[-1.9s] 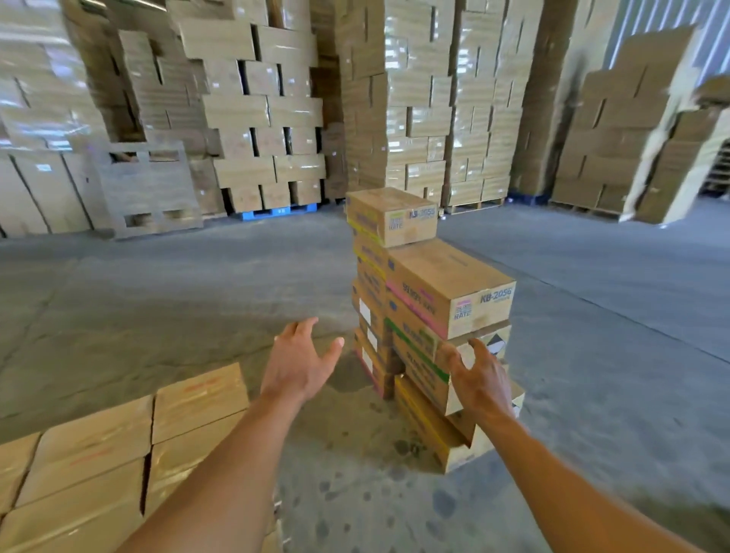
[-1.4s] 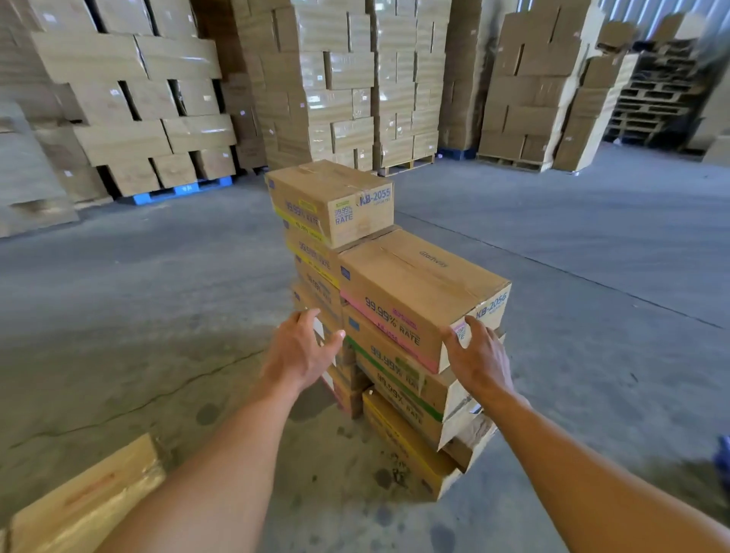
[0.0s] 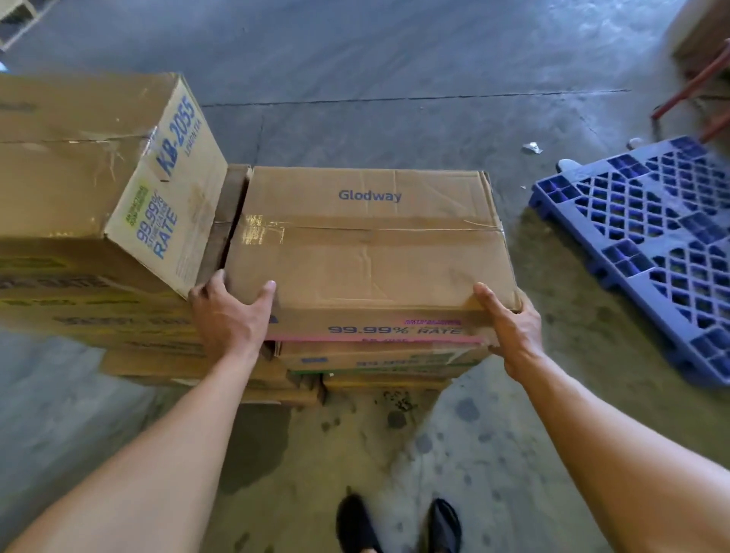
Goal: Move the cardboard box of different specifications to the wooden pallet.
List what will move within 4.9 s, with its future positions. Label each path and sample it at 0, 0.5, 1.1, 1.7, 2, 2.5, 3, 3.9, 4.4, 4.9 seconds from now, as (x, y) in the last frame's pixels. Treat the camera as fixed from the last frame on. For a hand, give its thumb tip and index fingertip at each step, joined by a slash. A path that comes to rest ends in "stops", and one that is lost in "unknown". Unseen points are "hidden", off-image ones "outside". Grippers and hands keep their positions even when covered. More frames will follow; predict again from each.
cardboard box with pink stripe: (367, 251) (371, 265) (490, 257) outside outside outside outside outside outside outside
left hand: (272, 279)/(225, 276) (280, 297)/(238, 286) (454, 356)/(355, 350) outside outside outside outside outside outside outside
right hand: (477, 284)/(500, 284) (488, 277)/(510, 264) (596, 213)/(584, 185) outside/(703, 352) outside outside outside outside outside outside

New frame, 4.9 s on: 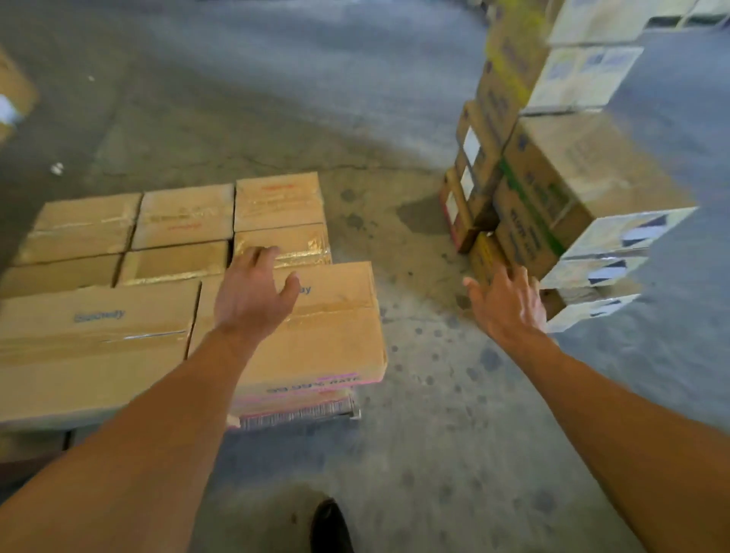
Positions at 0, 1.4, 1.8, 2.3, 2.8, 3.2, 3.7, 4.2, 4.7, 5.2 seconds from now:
cardboard box with green stripe: (587, 188) (587, 188) (587, 188) (587, 182) (588, 186) (593, 174) (679, 133) (604, 141) (313, 208) (225, 201)
left hand: (291, 274)/(274, 255) (622, 84)/(605, 67) (588, 101)/(580, 98) (544, 129)/(538, 116) (544, 127)/(534, 134) (555, 112)/(541, 123) (617, 54)/(614, 80) (594, 57)/(613, 103) (402, 171)/(416, 197) (308, 157)/(325, 193)
right hand: (469, 278)/(494, 271) (692, 116)/(717, 125) (657, 144)/(680, 163) (597, 197)/(611, 232) (597, 202)/(599, 218) (615, 175)/(614, 211) (660, 115)/(668, 138) (475, 53)/(453, 126) (219, 127)/(179, 153) (147, 118)/(118, 153)

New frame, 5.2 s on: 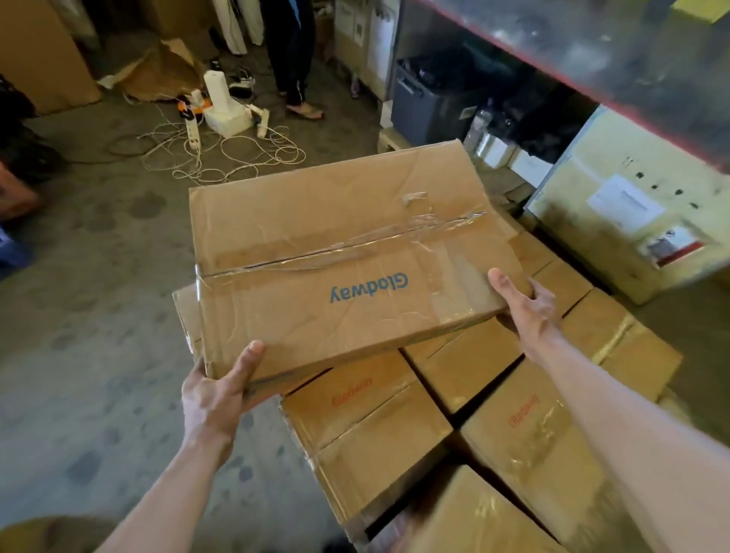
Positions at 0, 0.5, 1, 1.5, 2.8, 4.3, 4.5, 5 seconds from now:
cardboard box with green stripe: (348, 260) (477, 353) (481, 346) (480, 320) (489, 314) hidden hidden hidden
left hand: (261, 344)/(238, 337) (428, 439)/(373, 434) (447, 413)/(407, 414) (479, 390)/(432, 381) (485, 383)/(438, 373) outside outside outside
right hand: (493, 265)/(516, 269) (623, 346)/(621, 352) (578, 333)/(590, 337) (533, 324)/(563, 315) (532, 336)/(547, 328) outside outside outside

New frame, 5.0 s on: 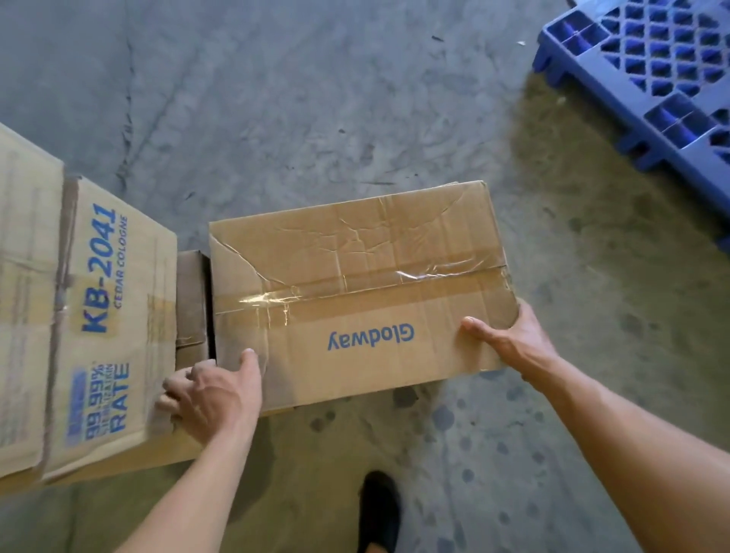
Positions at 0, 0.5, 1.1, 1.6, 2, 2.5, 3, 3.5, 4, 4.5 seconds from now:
cardboard box with dark print: (359, 291) (371, 292) (552, 421) outside outside outside outside outside outside outside
left hand: (249, 353)/(216, 370) (261, 342)/(231, 346) (303, 487)/(292, 358) unknown
right hand: (461, 316)/(506, 302) (487, 330)/(513, 318) outside unknown

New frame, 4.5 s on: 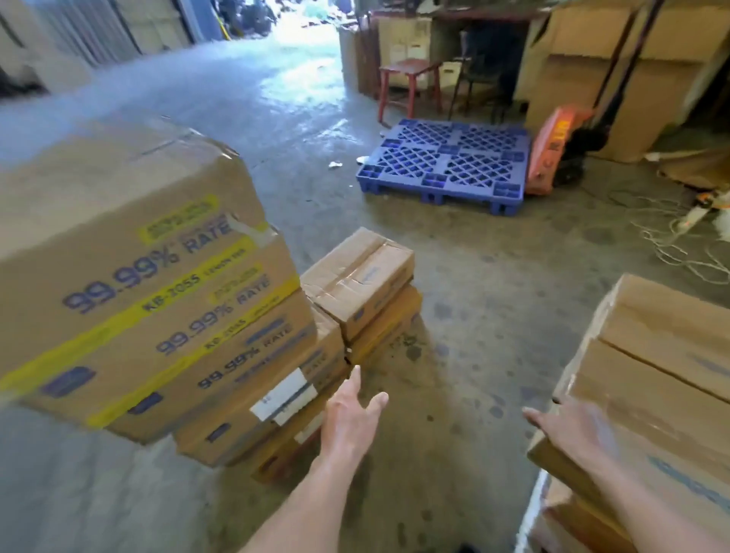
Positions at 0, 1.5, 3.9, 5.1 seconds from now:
cardboard box with yellow stripe: (125, 257) (33, 208) outside outside
left hand: (383, 388)/(351, 359) outside outside outside
right hand: (511, 407)/(548, 412) (163, 139)/(195, 155) unknown

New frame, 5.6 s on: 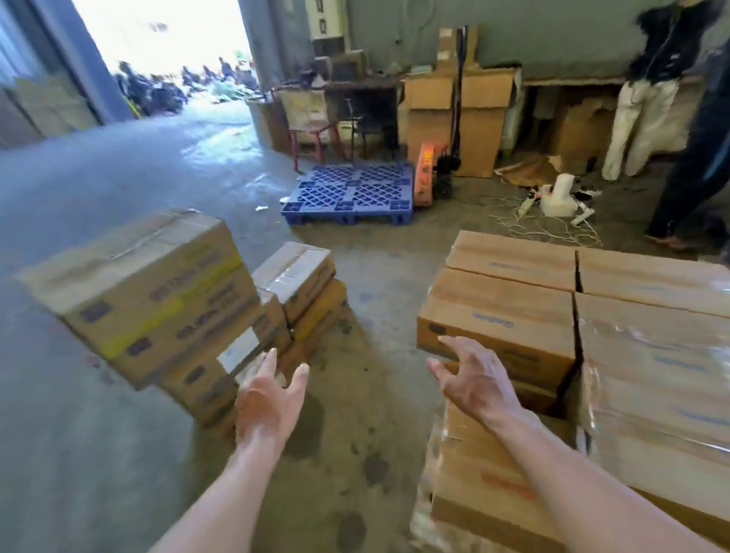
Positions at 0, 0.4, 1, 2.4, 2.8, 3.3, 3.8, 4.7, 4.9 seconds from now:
cardboard box with yellow stripe: (143, 285) (143, 285) (136, 273) (331, 261) (442, 375) (446, 455) (462, 418) (472, 396) (472, 397)
left hand: (303, 365)/(274, 353) (32, 345)/outside (74, 274)/(33, 301) (214, 260)/(218, 259) (344, 358)/(334, 341) (373, 439)/(365, 416) (389, 406)/(382, 390) (402, 384)/(392, 369) (402, 384)/(391, 370)
right hand: (430, 358)/(440, 337) (165, 303)/(193, 281) (175, 212)/(201, 207) (392, 254)/(449, 279) (545, 412)/(593, 441) (528, 495)/(556, 519) (535, 455)/(555, 471) (546, 428)/(571, 455) (545, 428)/(569, 453)

